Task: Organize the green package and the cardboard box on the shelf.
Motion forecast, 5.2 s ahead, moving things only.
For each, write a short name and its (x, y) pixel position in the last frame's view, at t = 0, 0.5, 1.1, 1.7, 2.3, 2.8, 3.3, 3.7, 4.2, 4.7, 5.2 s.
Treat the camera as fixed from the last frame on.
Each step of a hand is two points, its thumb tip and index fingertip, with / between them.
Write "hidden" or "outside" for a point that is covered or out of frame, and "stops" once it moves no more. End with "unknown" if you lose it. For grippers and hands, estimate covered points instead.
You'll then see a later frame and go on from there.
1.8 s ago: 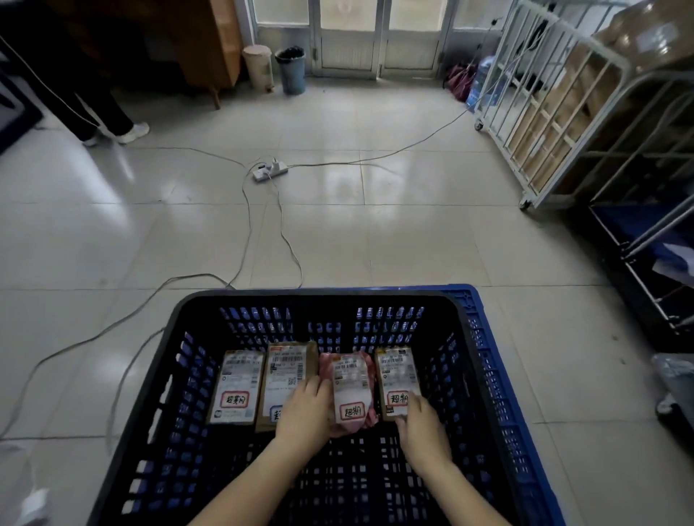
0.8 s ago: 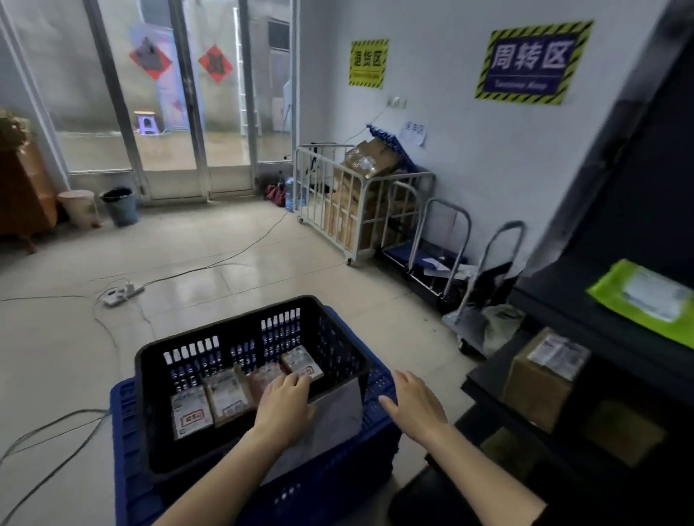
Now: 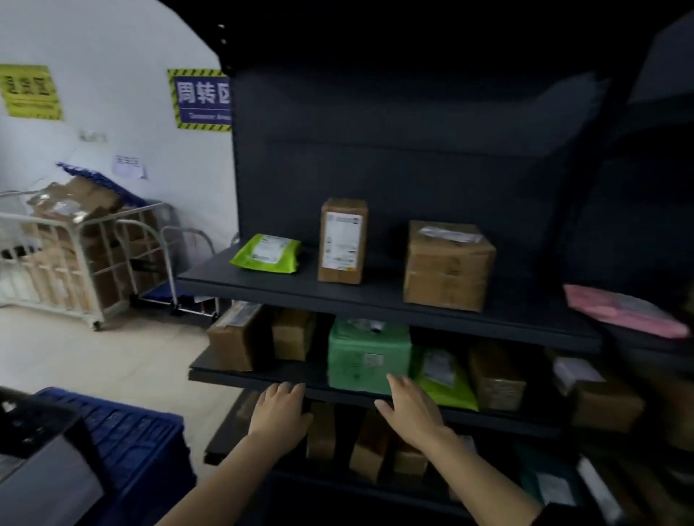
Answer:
left hand: (311, 408)/(305, 379) (511, 434)/(491, 400) outside outside outside outside outside outside outside outside outside
right hand: (375, 393)/(387, 367) (604, 448)/(610, 415) outside outside outside outside outside outside outside outside outside

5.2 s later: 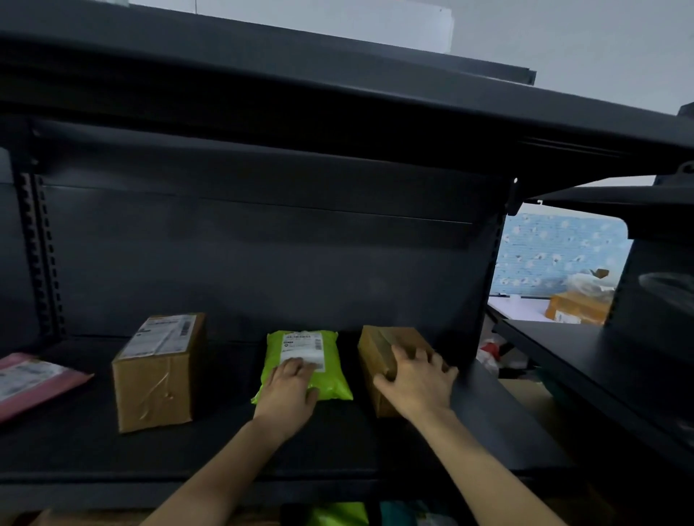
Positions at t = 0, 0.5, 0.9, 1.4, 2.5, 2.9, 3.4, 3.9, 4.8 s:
lime green mailer bag: (337, 515) (337, 515) (337, 515) (337, 515) (337, 515) (337, 515) (337, 515) (337, 515) (323, 517)
left hand: (317, 383)/(316, 355) (304, 390)/(314, 358) (292, 389)/(303, 370) (286, 389)/(296, 384) (338, 521)/(335, 479) outside outside outside/(362, 510) outside/(353, 522)
right hand: (375, 374)/(395, 343) (430, 347)/(439, 347) (410, 350)/(422, 338) (420, 360)/(416, 368) (452, 508)/(463, 466) outside outside outside outside

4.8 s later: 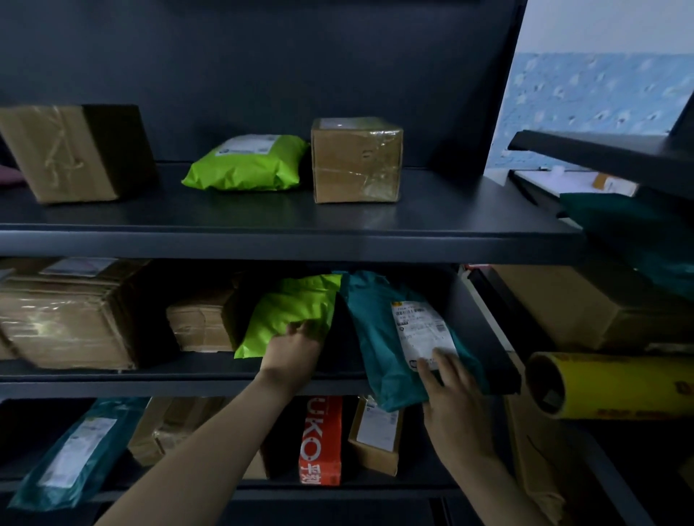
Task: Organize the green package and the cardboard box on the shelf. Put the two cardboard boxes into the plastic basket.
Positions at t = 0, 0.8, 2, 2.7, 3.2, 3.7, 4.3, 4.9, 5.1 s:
lime green mailer bag: (288, 313) (319, 323) (327, 329) stops
large worn cardboard box: (67, 314) (67, 314) (67, 314) (67, 314) (89, 319) (65, 333) (65, 336) (86, 326) (84, 323)
small cardboard box with red-bordered sticker: (204, 318) (204, 318) (204, 318) (203, 307) (187, 325) (178, 349) (171, 350) (186, 356) (181, 363)
left hand: (305, 346)/(322, 321) (295, 320)/(292, 321) (214, 366)/(212, 326) (8, 321)/outside (13, 299)/(28, 302) outside outside outside (25, 394)/(48, 393)
right hand: (424, 393)/(418, 351) (399, 374)/(390, 342) (305, 383)/(310, 343) (155, 307)/(203, 281) (151, 334)/(198, 306) (165, 345)/(203, 339) (190, 354)/(168, 348) (205, 358)/(189, 358) (200, 364)/(182, 364)

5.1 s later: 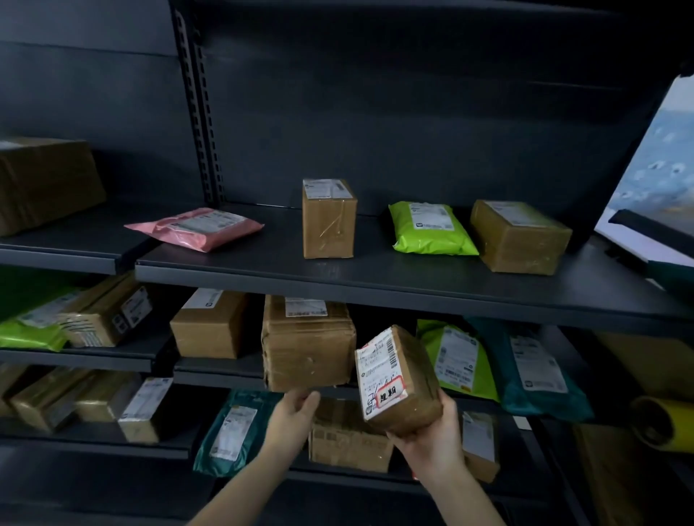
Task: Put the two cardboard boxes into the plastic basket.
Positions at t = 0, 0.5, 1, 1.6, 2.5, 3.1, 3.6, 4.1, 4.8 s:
small cardboard box with red-bordered sticker: (398, 380) (401, 378) (396, 364) (407, 367) (238, 370) (80, 362) (105, 349) (107, 362) (105, 370)
left hand: (317, 393)/(313, 392) (374, 385)/(380, 380) (388, 394)/(378, 354) (396, 398)/(382, 356) (219, 394)/(206, 361) (55, 372)/(61, 356) (82, 364)/(85, 350) (84, 370)/(89, 362) (82, 380)/(87, 371)
right hand: (430, 384)/(401, 381) (438, 392)/(422, 388) (436, 387)/(431, 366) (427, 393)/(434, 364) (270, 379)/(276, 362) (171, 355)/(198, 343) (163, 320)/(199, 300) (157, 359)/(186, 328) (173, 338)/(203, 320)

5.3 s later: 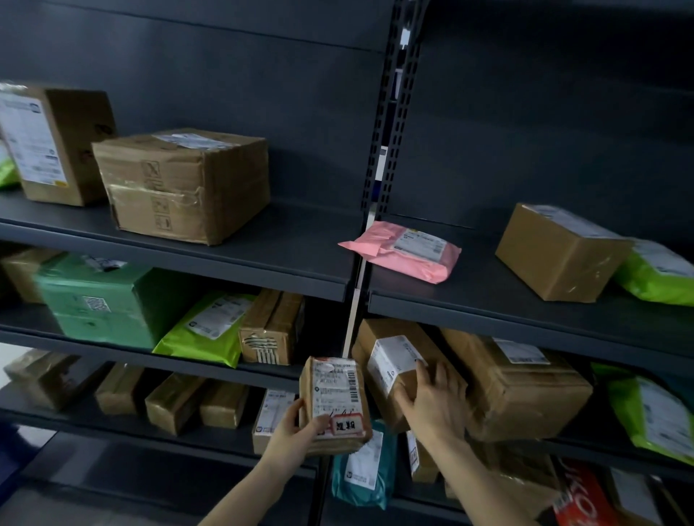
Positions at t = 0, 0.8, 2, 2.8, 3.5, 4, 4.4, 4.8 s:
small cardboard box with red-bordered sticker: (335, 405) (341, 374) (313, 369) (167, 354) (182, 338) (196, 346) (196, 350) (203, 350)
long cardboard box with small white and yellow label: (404, 369) (399, 377) (397, 363) (379, 360) stops
left hand: (327, 412)/(307, 398) (330, 388)/(319, 371) (300, 376)/(288, 361) (145, 362)/(151, 352) (161, 349)/(162, 339) (174, 351)/(178, 343) (175, 354)/(175, 345) (183, 356)/(182, 347)
right hand: (399, 379)/(420, 355) (413, 387)/(429, 369) (379, 386)/(407, 357) (247, 358)/(285, 339) (233, 323)/(287, 311) (252, 398)/(270, 353) (227, 355)/(254, 319) (234, 364)/(294, 345)

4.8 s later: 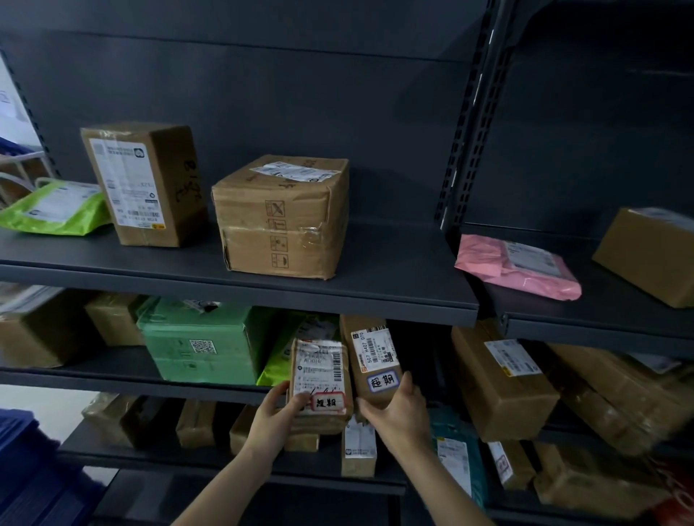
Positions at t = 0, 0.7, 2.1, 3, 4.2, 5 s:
small cardboard box with red-bordered sticker: (321, 385) (318, 386) outside outside outside outside
narrow cardboard box with blue-bordered sticker: (372, 360) (375, 376) outside outside outside outside
left hand: (308, 394)/(294, 382) (303, 402)/(300, 386) outside outside outside outside
right hand: (356, 397)/(406, 370) (383, 394)/(391, 376) outside outside outside outside

